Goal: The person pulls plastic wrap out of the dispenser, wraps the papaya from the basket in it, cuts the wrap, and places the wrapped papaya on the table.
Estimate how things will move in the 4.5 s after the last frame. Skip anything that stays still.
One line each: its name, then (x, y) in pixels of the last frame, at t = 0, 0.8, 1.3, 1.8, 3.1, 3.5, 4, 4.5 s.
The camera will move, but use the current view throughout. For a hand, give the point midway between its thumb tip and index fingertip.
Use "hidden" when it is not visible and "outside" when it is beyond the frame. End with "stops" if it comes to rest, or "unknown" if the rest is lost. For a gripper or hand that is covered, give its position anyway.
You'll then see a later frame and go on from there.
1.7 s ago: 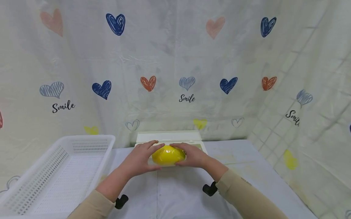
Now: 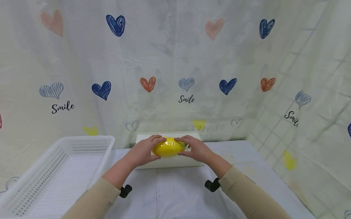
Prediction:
yellow papaya: (169, 147) (169, 137) (169, 132) (169, 128) (170, 162) stops
clear plastic wrap sheet: (169, 147) (169, 137) (169, 132) (169, 129) (170, 160) stops
left hand: (168, 150) (168, 139) (168, 134) (168, 130) (170, 163) (170, 164) (167, 160) (166, 163)
right hand: (181, 148) (181, 138) (181, 132) (182, 128) (184, 160) (179, 166) (178, 165) (176, 161)

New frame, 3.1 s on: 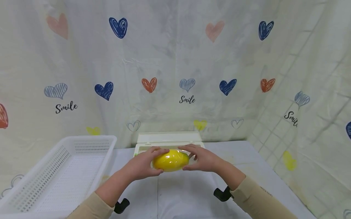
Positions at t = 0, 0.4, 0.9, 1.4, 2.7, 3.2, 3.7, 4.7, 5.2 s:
yellow papaya: (171, 161) (170, 162) (169, 162) (169, 160) (170, 152) (170, 143) (171, 137) (170, 134) (172, 159)
clear plastic wrap sheet: (171, 159) (170, 160) (169, 160) (169, 158) (171, 150) (171, 143) (171, 137) (171, 135) (172, 158)
left hand: (171, 162) (171, 163) (167, 159) (167, 162) (170, 155) (171, 147) (171, 140) (171, 137) (172, 161)
right hand: (184, 159) (180, 164) (179, 164) (177, 160) (183, 153) (183, 144) (183, 138) (184, 134) (184, 158)

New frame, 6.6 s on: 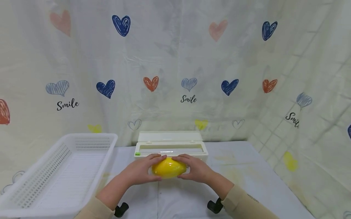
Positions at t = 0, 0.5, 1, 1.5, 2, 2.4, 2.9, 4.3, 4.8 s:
yellow papaya: (169, 168) (170, 165) (171, 152) (172, 145) (173, 143) (173, 152) (172, 177) (171, 177) (169, 178)
clear plastic wrap sheet: (170, 165) (170, 163) (171, 153) (172, 146) (174, 144) (175, 153) (174, 172) (172, 174) (165, 173)
left hand: (170, 169) (168, 167) (169, 154) (169, 146) (169, 144) (169, 154) (168, 178) (163, 174) (146, 157)
right hand: (179, 169) (181, 166) (183, 152) (183, 145) (184, 144) (185, 153) (182, 178) (183, 178) (177, 165)

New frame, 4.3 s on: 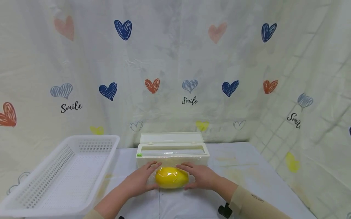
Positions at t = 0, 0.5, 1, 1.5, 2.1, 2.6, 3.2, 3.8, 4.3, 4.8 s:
green cutter slider: (139, 155) (139, 155) (139, 155) (139, 155) (139, 154) (140, 153) (153, 153) (174, 153) (192, 153) (204, 152)
left hand: (165, 175) (147, 158) (144, 152) stops
right hand: (184, 179) (178, 166) (158, 157) (146, 156) (143, 155) (146, 156) (159, 155) (180, 156) (198, 156) (211, 155)

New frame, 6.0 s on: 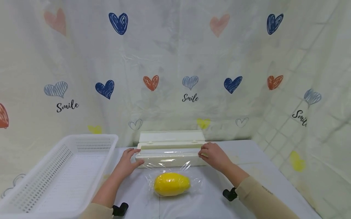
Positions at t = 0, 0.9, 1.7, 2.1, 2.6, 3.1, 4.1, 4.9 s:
yellow papaya: (172, 184) (172, 184) (172, 184) (172, 184) (172, 184) (172, 184) (169, 193) (171, 194)
clear plastic wrap sheet: (172, 176) (172, 181) (172, 188) stops
left hand: (146, 156) (147, 172) (146, 191) (145, 199) (148, 197) (149, 187) (166, 180) (173, 190)
right hand: (204, 157) (211, 168) (216, 189) (214, 196) (209, 198) (209, 192) (192, 190) (185, 188)

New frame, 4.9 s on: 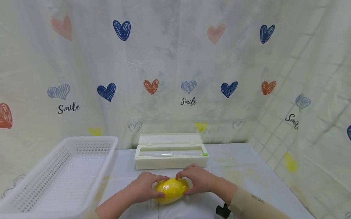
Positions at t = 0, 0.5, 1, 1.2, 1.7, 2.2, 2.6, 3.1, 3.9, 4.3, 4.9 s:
left hand: (172, 190) (169, 183) (169, 183) (170, 185) (169, 190) (168, 192) (166, 191) (164, 212) (170, 207) (169, 205) (171, 200)
right hand: (184, 188) (182, 185) (186, 185) (185, 190) (181, 189) (178, 184) (181, 184) (188, 204) (183, 209) (185, 200) (182, 200)

